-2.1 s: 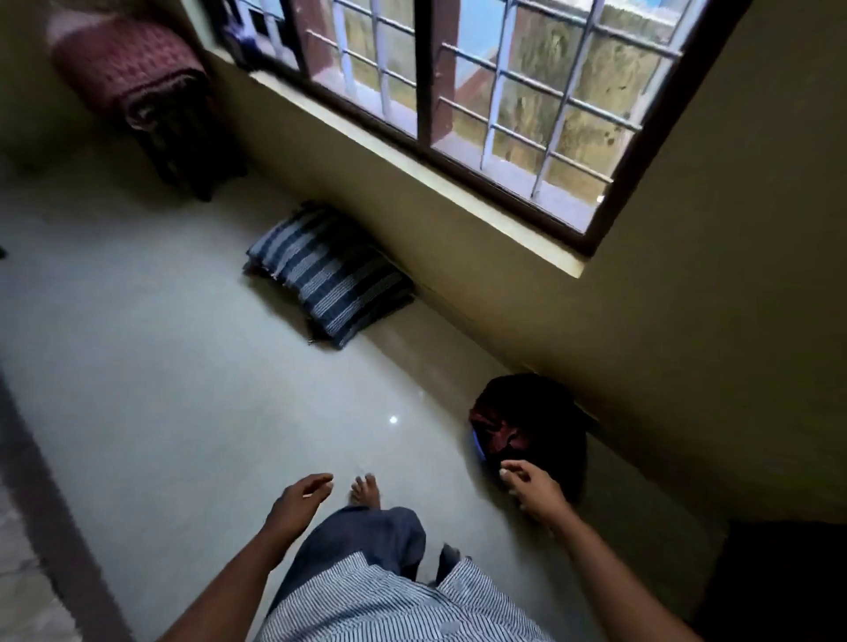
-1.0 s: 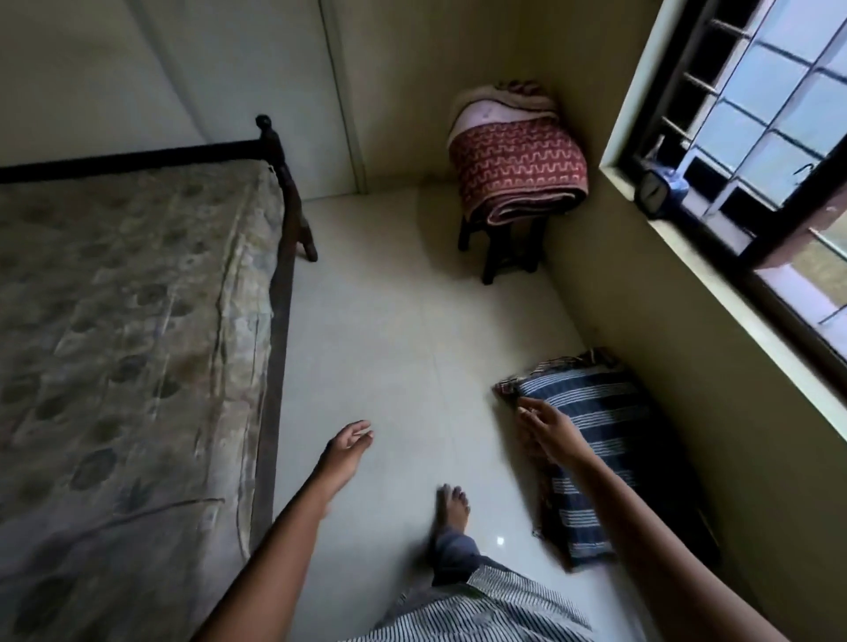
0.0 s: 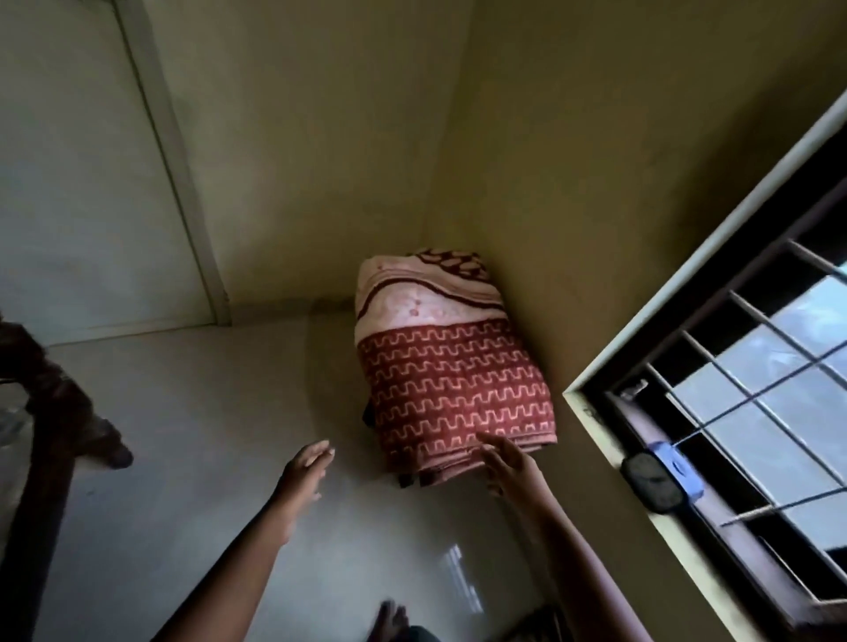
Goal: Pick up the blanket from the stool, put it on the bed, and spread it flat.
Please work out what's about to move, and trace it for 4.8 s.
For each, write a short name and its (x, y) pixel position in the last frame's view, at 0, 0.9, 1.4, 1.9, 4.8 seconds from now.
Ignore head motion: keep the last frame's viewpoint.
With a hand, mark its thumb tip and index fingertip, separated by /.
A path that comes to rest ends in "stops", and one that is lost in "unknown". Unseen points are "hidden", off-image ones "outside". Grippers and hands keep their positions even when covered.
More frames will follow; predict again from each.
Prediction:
maroon and pink floral blanket: (450, 360) (447, 352) (458, 328) (471, 301) outside
left hand: (329, 454)/(329, 443) (382, 316)/(366, 334) unknown
right hand: (479, 457)/(474, 445) (417, 317)/(432, 306) unknown

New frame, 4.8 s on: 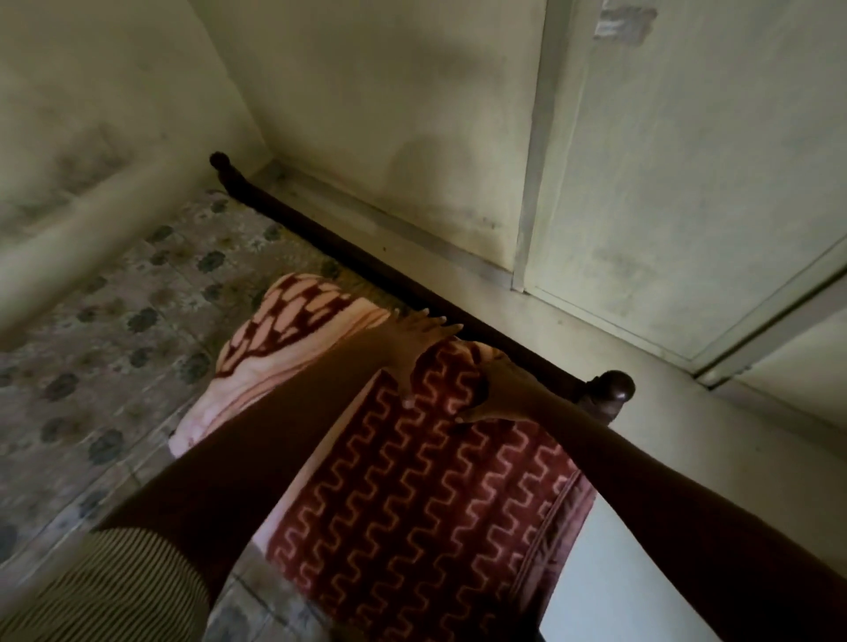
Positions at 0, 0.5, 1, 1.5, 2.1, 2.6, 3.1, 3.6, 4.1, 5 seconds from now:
maroon and pink floral blanket: (397, 463) (333, 571) outside outside hidden hidden outside (746, 215) (561, 376) (408, 545)
left hand: (410, 403)/(454, 325) (350, 543)/(351, 487) outside/(292, 628) outside unknown
right hand: (453, 419)/(461, 358) (392, 618)/(425, 494) outside outside unknown

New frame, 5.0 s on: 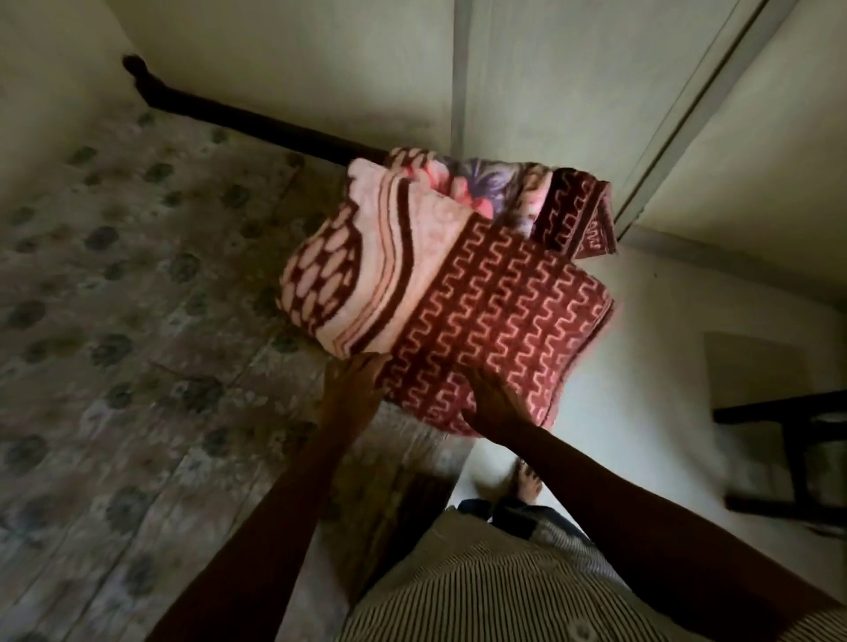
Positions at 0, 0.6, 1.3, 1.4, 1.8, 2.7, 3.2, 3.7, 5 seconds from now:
maroon and pink floral blanket: (450, 285) (467, 272) (468, 277) (460, 295) (399, 391) (283, 628) (306, 591) (363, 452) outside
left hand: (387, 384)/(387, 356) (476, 227)/(472, 199) (461, 259)/(455, 240) (442, 283)/(431, 267) (315, 480)/(318, 436) outside outside (342, 531)/(353, 472) outside
right hand: (461, 407)/(459, 359) (512, 234)/(518, 216) (489, 285)/(491, 254) (483, 316)/(480, 267) (419, 474)/(396, 407) outside outside (378, 553)/(408, 478) outside

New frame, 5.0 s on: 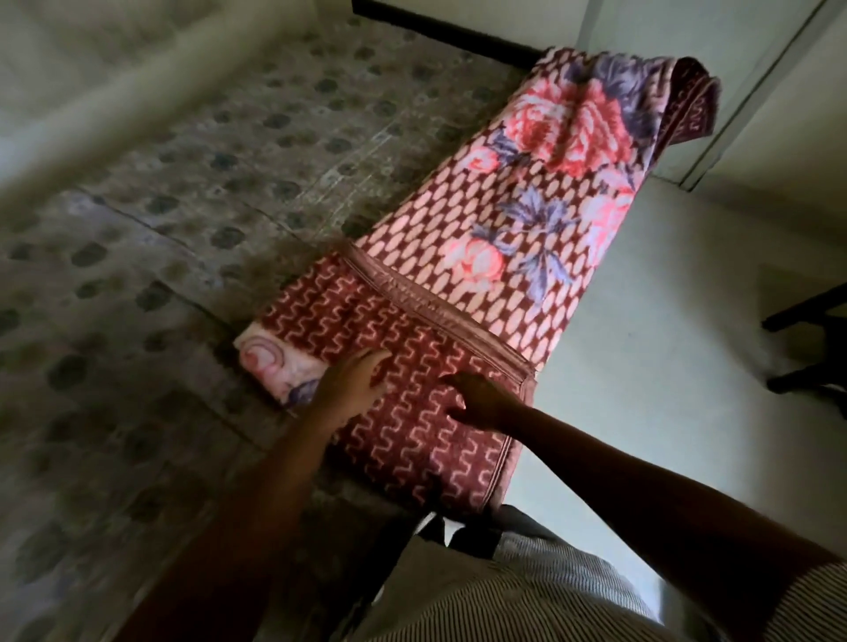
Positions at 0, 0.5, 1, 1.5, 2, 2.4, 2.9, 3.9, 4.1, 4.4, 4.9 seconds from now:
maroon and pink floral blanket: (483, 271) (491, 251) (495, 243) (448, 348) (391, 450) (413, 588) outside outside outside outside outside
left hand: (387, 381)/(386, 346) (434, 335)/(432, 295) (413, 344)/(439, 322) (235, 512)/(275, 470) outside/(221, 609) outside outside outside outside outside outside
right hand: (444, 405)/(435, 374) (456, 360)/(477, 314) (440, 383)/(431, 341) (357, 553)/(357, 480) outside outside outside outside outside outside outside

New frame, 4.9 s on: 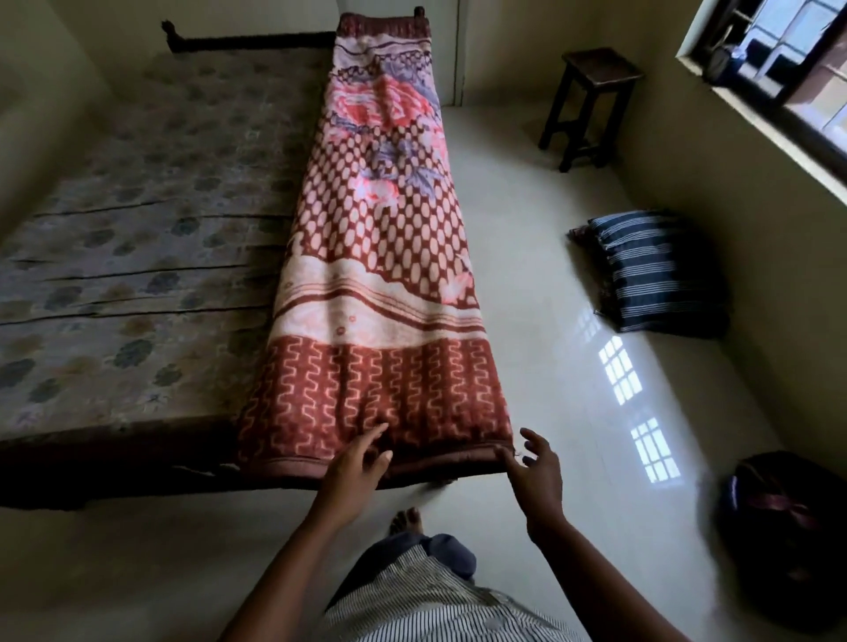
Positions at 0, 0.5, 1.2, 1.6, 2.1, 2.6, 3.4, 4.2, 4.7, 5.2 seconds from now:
maroon and pink floral blanket: (381, 232) (395, 235) (375, 225) (356, 198) (304, 237) (137, 273) (36, 305) (363, 277) (363, 277) (315, 263)
left hand: (391, 449)/(391, 421) (450, 406)/(447, 388) (434, 367)/(432, 375) (406, 358)/(411, 368) (327, 327)/(351, 327) (88, 338)/(125, 327) outside (77, 447)/(111, 436) (291, 444)/(318, 421) (412, 386)/(420, 390)
right hand: (498, 450)/(514, 433) (485, 435)/(498, 418) (454, 420)/(457, 402) (411, 399)/(412, 390) (305, 423)/(310, 413) (37, 433)/(53, 402) outside (115, 539)/(136, 524) (387, 499)/(405, 504) (429, 423)/(437, 404)

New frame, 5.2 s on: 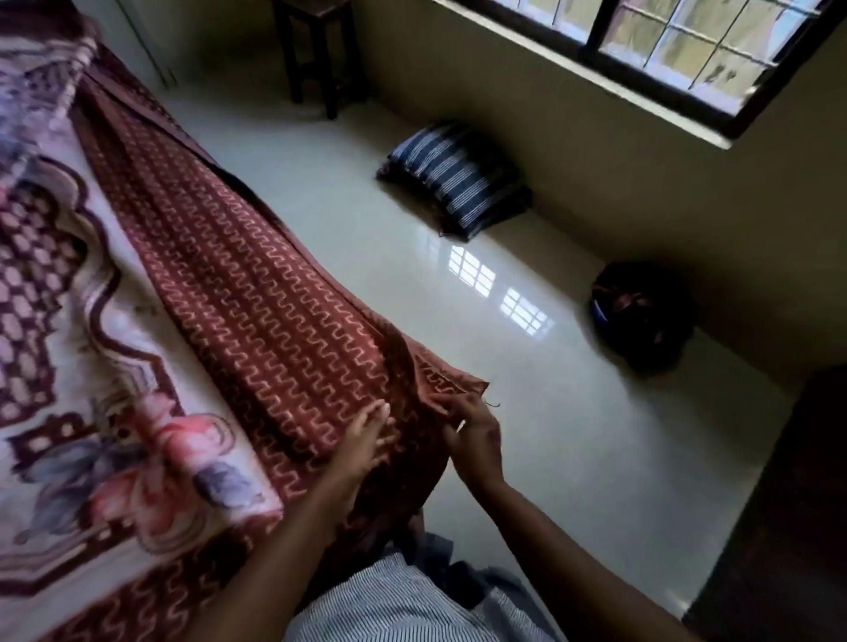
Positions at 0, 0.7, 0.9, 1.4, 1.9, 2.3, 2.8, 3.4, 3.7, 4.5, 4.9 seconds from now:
maroon and pink floral blanket: (185, 357) (206, 370) (199, 370) (188, 377) (230, 290) (391, 180) (359, 202) (333, 232) (267, 263) (95, 375) outside
left hand: (388, 408)/(392, 404) (371, 449)/(352, 441) (378, 470)/(345, 454) (331, 443)/(325, 439) (404, 321)/(391, 320) (518, 198)/(505, 196) (489, 253)/(485, 258) (493, 271)/(488, 270) (459, 276)/(436, 259) (252, 378)/(276, 352) outside
right hand: (427, 428)/(421, 406) (453, 355)/(456, 352) (431, 365)/(438, 368) (445, 372)/(437, 376) (456, 283)/(465, 292) (586, 186)/(588, 199) (555, 249)/(548, 247) (478, 238)/(476, 261) (464, 268)/(455, 274) (324, 422)/(323, 414) outside

